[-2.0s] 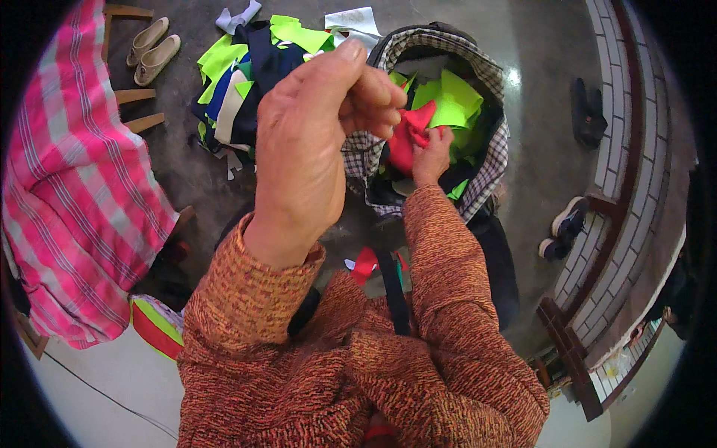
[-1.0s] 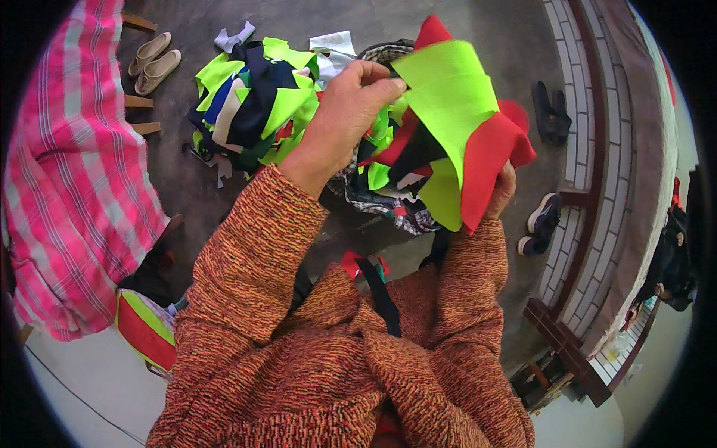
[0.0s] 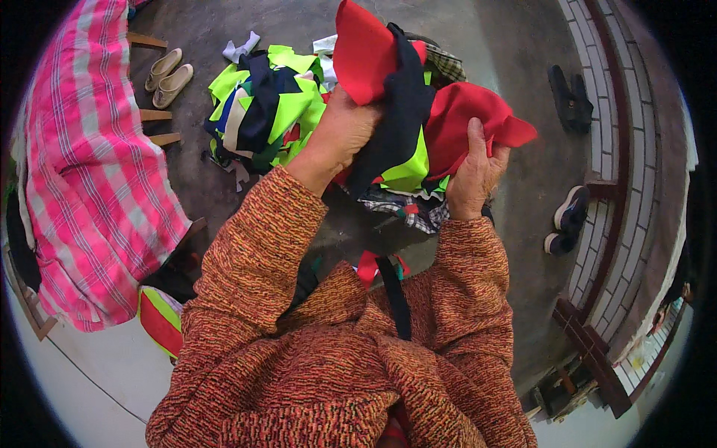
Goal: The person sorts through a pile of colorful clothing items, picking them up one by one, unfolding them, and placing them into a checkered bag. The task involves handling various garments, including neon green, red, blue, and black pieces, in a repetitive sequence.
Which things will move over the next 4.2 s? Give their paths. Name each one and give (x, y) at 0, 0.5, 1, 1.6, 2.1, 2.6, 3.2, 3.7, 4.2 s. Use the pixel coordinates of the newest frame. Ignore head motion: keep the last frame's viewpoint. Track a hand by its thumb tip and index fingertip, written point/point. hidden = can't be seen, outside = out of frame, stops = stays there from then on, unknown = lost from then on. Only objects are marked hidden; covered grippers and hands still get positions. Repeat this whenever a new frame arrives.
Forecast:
red, neon green and black fabric bunch: (420, 118) (422, 113) (419, 116) (370, 99) (363, 97) (424, 124) (447, 128) (466, 140) (436, 104)
left hand: (391, 101)/(390, 75) (399, 117)/(405, 102) (372, 95)/(378, 86) (308, 52)/(316, 47) (314, 56)/(310, 40) (411, 108)/(414, 86) (344, 48)/(349, 48) (364, 50)/(380, 57) (452, 166)/(446, 97)
right hand: (479, 120)/(493, 110) (473, 123)/(474, 102) (493, 122)/(481, 102) (512, 124)/(502, 105) (497, 127)/(506, 110) (430, 132)/(441, 99) (514, 153)/(480, 120) (517, 153)/(482, 120) (453, 130)/(445, 107)

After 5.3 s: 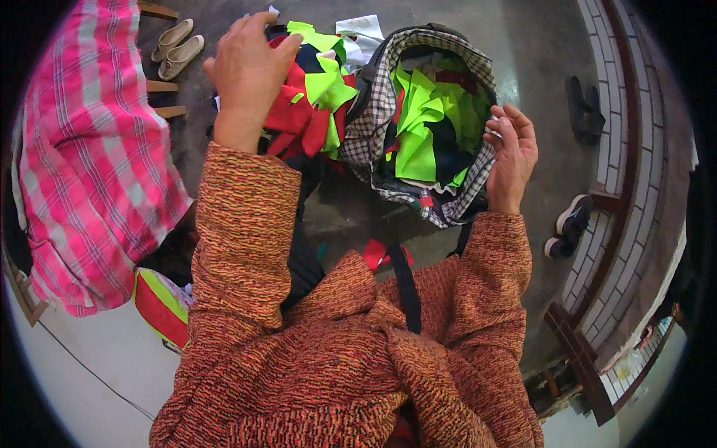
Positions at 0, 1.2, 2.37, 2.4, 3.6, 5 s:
neon green and navy fabric bunch: (423, 118) (416, 115) (514, 125) (514, 124) (498, 113) (496, 102)
left hand: (294, 37)/(265, 16) (401, 153)/(413, 117) (493, 120)/(480, 89) (490, 109)/(479, 84) (460, 89)/(469, 50) (416, 34)/(431, 35)
right hand: (504, 117)/(505, 107) (420, 134)/(419, 120) (521, 152)/(516, 118) (517, 150)/(513, 118) (514, 119)/(511, 107) (543, 123)/(541, 110)

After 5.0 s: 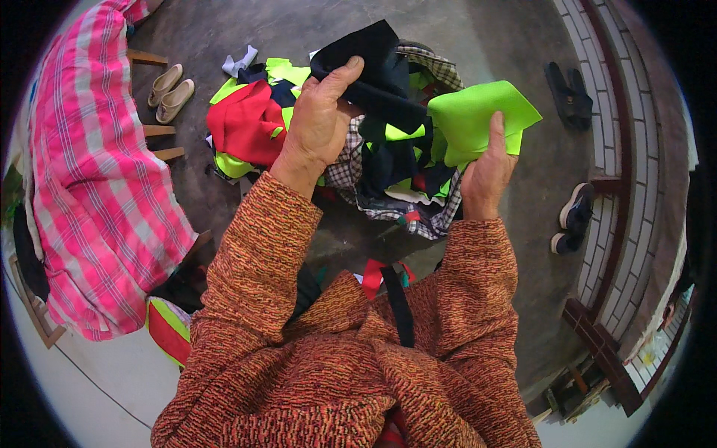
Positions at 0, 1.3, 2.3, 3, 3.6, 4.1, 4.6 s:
neon green and navy fabric bunch: (431, 106) (414, 116) (432, 102) (432, 108) (363, 84) (275, 103) (275, 103)
left hand: (347, 61)/(364, 58) (373, 87)/(382, 78) (387, 94)/(397, 85) (379, 87)/(381, 69) (367, 88)/(366, 75) (208, 85)/(181, 73) (241, 60)/(220, 48)
right hand: (501, 115)/(499, 103) (467, 110)/(452, 98) (478, 109)/(467, 99) (493, 114)/(487, 98) (396, 147)/(445, 80) (493, 110)/(505, 95) (415, 140)/(435, 107)

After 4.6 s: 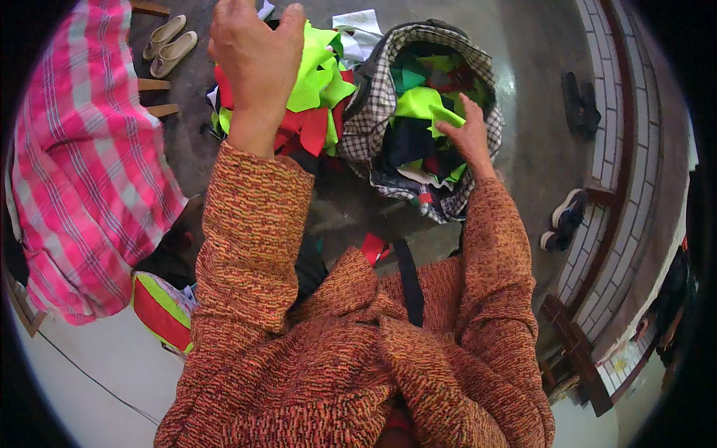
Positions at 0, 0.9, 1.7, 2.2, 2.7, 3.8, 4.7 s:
neon green and navy fabric bunch: (420, 121) (404, 144) (569, 189) (648, 216) (582, 160) (573, 129) (542, 109)
left hand: (289, 5)/outside (348, 12)/outside (474, 79)/(482, 93) (464, 85)/(450, 53) (492, 145)/(468, 89) (452, 92)/(456, 81) (460, 76)/(456, 48)
right hand: (438, 123)/(462, 94) (430, 162)/(428, 139) (519, 138)/(526, 96) (531, 122)/(532, 93) (510, 118)/(498, 96) (523, 117)/(486, 99) (481, 109)/(492, 94)

